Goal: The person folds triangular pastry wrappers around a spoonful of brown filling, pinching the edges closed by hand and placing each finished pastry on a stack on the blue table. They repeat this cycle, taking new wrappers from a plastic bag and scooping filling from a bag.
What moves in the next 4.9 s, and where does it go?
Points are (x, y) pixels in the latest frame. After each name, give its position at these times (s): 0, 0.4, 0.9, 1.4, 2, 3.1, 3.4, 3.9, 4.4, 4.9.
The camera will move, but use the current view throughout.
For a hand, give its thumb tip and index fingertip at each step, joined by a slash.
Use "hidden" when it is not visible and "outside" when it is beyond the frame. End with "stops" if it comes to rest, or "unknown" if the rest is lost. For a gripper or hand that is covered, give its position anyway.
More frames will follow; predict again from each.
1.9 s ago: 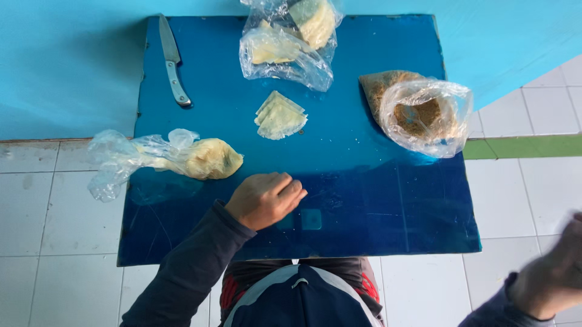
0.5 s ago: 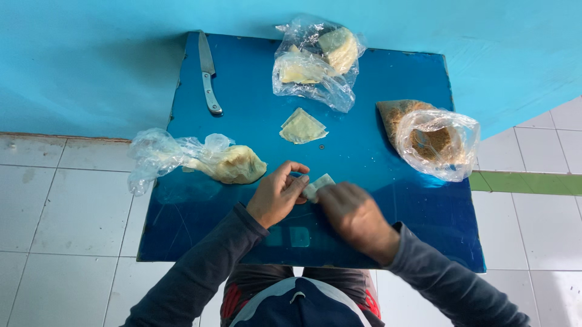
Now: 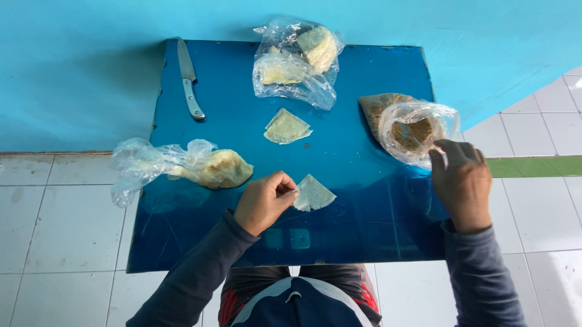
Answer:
small translucent plastic spoon: (424, 145) (426, 141) (423, 146) (356, 180) (327, 192) hidden hidden hidden hidden hidden
left hand: (297, 195)/(293, 191) (297, 197)/(291, 192) (297, 197)/(291, 192) (295, 196)/(288, 192) (295, 195)/(288, 190) (298, 189)/(294, 182) (301, 197)/(298, 189) (304, 199)/(300, 192) (303, 206)/(307, 195) (303, 202)/(304, 195)
right hand: (433, 151)/(436, 143) (436, 147)/(436, 142) (438, 150)/(434, 145) (387, 190)/(379, 185) (356, 195)/(342, 187) (368, 188)/(364, 174) (334, 200)/(328, 190) (325, 195)/(319, 187) (314, 203)/(312, 190) (316, 205)/(308, 193)

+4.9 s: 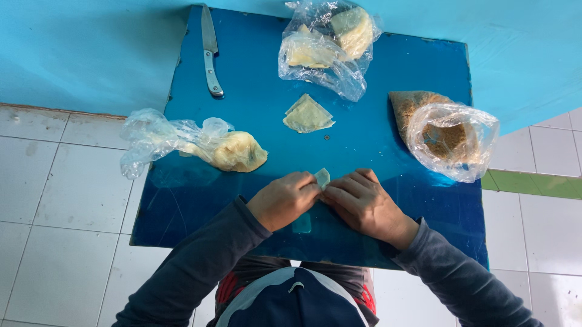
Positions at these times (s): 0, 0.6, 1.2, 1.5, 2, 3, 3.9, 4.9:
triangular pastry wrapper: (322, 183) (321, 182) (322, 181) (321, 180) (318, 177) (317, 168) (573, 247) hidden
left hand: (315, 200)/(317, 192) (318, 194)/(318, 186) (318, 186)/(314, 180) (313, 190)/(312, 181) (315, 180)/(311, 176) (314, 171)/(312, 163) (325, 189)/(323, 171) (320, 187)/(318, 178)
right hand: (328, 205)/(323, 192) (328, 193)/(327, 184) (323, 195)/(323, 188) (321, 193)/(321, 183) (322, 185)/(323, 178) (324, 184)/(324, 159) (562, 256)/(554, 248) (522, 258)/(526, 243)

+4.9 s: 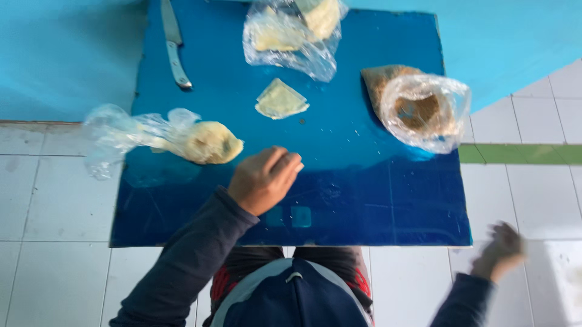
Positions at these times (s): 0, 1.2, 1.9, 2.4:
triangular pastry wrapper: (281, 101) (279, 90) (303, 145) (303, 160)
left hand: (297, 168)/(294, 159) (295, 158)/(283, 154) (287, 151)/(282, 133) (285, 161)/(279, 158)
right hand: (507, 223)/(509, 208) (285, 78)/(286, 76) (309, 168)/(303, 155) (414, 109)/(412, 104)

